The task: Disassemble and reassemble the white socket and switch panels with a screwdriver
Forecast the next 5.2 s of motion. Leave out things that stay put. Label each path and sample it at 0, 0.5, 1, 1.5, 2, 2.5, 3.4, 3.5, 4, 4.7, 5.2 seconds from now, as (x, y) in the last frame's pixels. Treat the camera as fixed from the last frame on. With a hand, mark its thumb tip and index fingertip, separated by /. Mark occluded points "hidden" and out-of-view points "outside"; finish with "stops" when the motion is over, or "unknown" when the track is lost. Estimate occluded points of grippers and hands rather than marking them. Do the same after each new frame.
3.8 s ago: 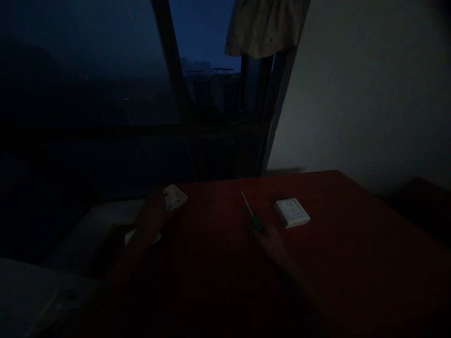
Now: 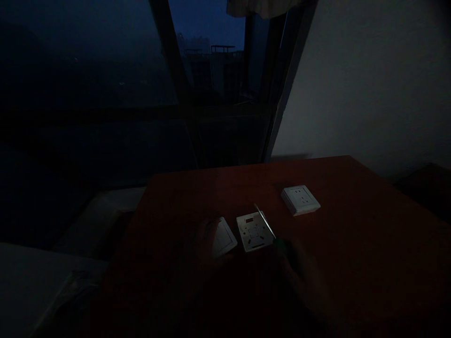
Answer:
green-handled screwdriver: (276, 238) (266, 281) (263, 282) (259, 280) (262, 280) (260, 280) (267, 277) (273, 277) (273, 259) (258, 239) (267, 237)
white square switch frame: hidden (223, 237) (223, 237) (223, 236) (211, 216) (216, 205) stops
white switch rocker: hidden (227, 236) (227, 236) (228, 237) (229, 241) (229, 241) (230, 242) stops
white switch rocker: hidden (218, 240) (218, 240) (218, 241) (218, 246) stops
right hand: (280, 252)/(276, 237) (280, 306)/(270, 281) (273, 306)/(265, 281) (271, 299)/(265, 282) (276, 294)/(266, 281) (273, 293)/(264, 282) (278, 299)/(270, 281) (285, 291)/(276, 278) (287, 270)/(266, 256) (274, 247)/(270, 246) (271, 232)/(274, 244)

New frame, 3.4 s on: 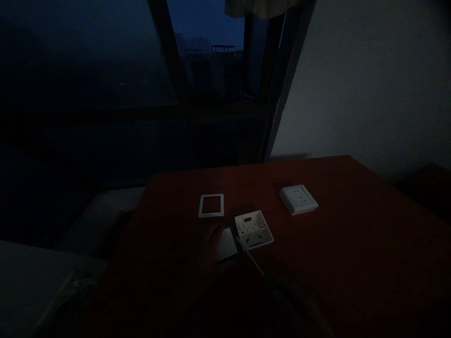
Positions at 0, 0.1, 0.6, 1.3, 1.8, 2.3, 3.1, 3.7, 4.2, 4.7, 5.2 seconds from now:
green-handled screwdriver: (265, 276) (271, 276) (270, 258) (255, 238) (265, 236) (269, 256) (262, 254) (252, 247) (253, 239) (257, 244) (267, 266)
white switch rocker: (228, 241) (229, 244) (228, 245) (227, 246) (228, 245) (215, 227) (212, 215) stops
white switch rocker: (219, 246) (219, 248) (218, 248) (218, 249) (218, 247) (215, 255) (214, 250) (216, 251) (217, 251) (216, 252) (210, 203)
left hand: (231, 261)/(227, 227) (230, 264)/(227, 230) (231, 265)/(229, 231) (230, 262)/(228, 232) (228, 261)/(229, 232) (216, 237)/(215, 214) (216, 245)/(214, 218) (219, 254)/(219, 241) (219, 254)/(218, 239) (219, 263)/(219, 235) (217, 206)/(207, 199)
right hand: (275, 297)/(267, 279) (282, 289)/(274, 277) (283, 268)/(264, 255) (271, 246)/(267, 245) (269, 232)/(272, 243) (283, 258)/(270, 259) (272, 258)/(262, 265) (264, 254)/(261, 260) (259, 234)/(266, 246) (262, 240)/(266, 253) (281, 265)/(272, 271)

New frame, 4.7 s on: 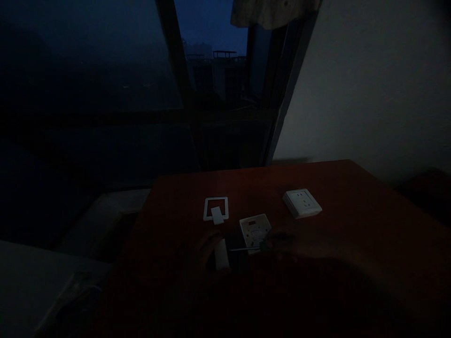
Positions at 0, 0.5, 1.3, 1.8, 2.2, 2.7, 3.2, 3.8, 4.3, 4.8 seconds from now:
green-handled screwdriver: (262, 247) (273, 269) (282, 225) (271, 217) (273, 215) (270, 216) (267, 220) stops
white switch rocker: (221, 254) (215, 206) stops
dark switch base plate: (232, 253) (227, 253) (227, 253) (226, 244) (258, 232) (259, 232) (255, 237) stops
left hand: (223, 266)/(224, 237) (222, 208)/(211, 201) (228, 277)/(227, 233) (225, 263)/(221, 225) (260, 252)/(255, 214) (262, 252)/(258, 217) (254, 256)/(252, 222) stops
right hand: (267, 243)/(271, 256) (287, 268)/(278, 274) (284, 235)/(281, 231) (270, 222)/(266, 219) (271, 222)/(266, 224) (270, 223)/(266, 224) (269, 231)/(264, 230) (269, 232)/(263, 227) (268, 229)/(267, 229) (268, 229)/(268, 229)

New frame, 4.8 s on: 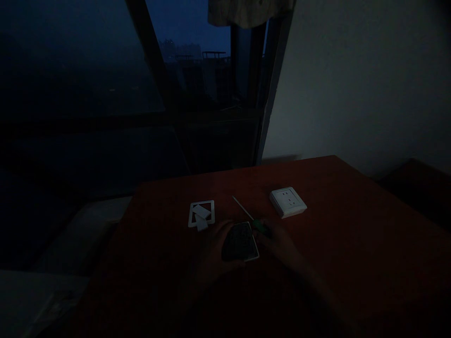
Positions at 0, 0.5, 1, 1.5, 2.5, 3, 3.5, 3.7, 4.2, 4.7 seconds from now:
left hand: (242, 264)/(236, 224) (242, 264)/(236, 224) (242, 264)/(236, 224) (242, 267)/(237, 226) (242, 269)/(236, 225) (193, 244)/(192, 226) unknown

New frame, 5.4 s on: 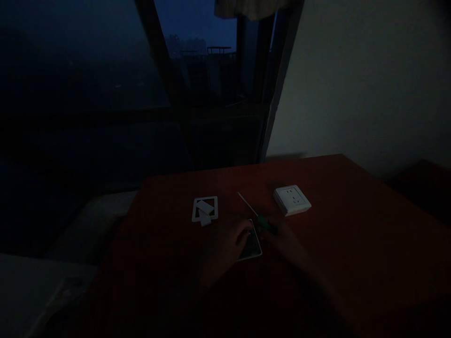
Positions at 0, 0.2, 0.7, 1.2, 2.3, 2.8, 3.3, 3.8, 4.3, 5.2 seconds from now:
green-handled screwdriver: (259, 218) (258, 217) (258, 218) (258, 218) (290, 214) (279, 221) (280, 220) (280, 222) (280, 222) (264, 218)
left hand: (246, 233)/(253, 232) (249, 233)/(255, 232) (251, 233)/(259, 232) (251, 236)/(258, 233) (245, 260)/(238, 222) stops
right hand: (259, 228)/(257, 228) (259, 230)/(256, 228) (260, 230)/(256, 227) (259, 230)/(256, 227) (305, 205)/(302, 197) (286, 210)/(286, 207) (288, 209)/(287, 204) (287, 210)/(286, 206) (287, 211)/(286, 207) (272, 228)/(262, 220)

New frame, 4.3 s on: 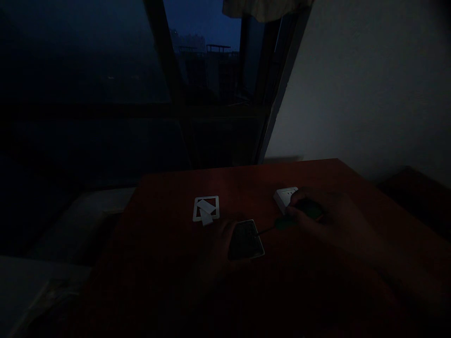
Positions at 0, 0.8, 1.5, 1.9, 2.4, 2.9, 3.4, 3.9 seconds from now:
green-handled screwdriver: (285, 223) (272, 219) (270, 215) (267, 218) (268, 215) stops
right hand: (292, 212)/(291, 209) (279, 229)/(269, 221) (269, 214)/(273, 209) (268, 213)/(266, 208) (263, 211)/(269, 203) (268, 206)/(270, 201) (267, 211)/(262, 203) (264, 201)/(268, 198)

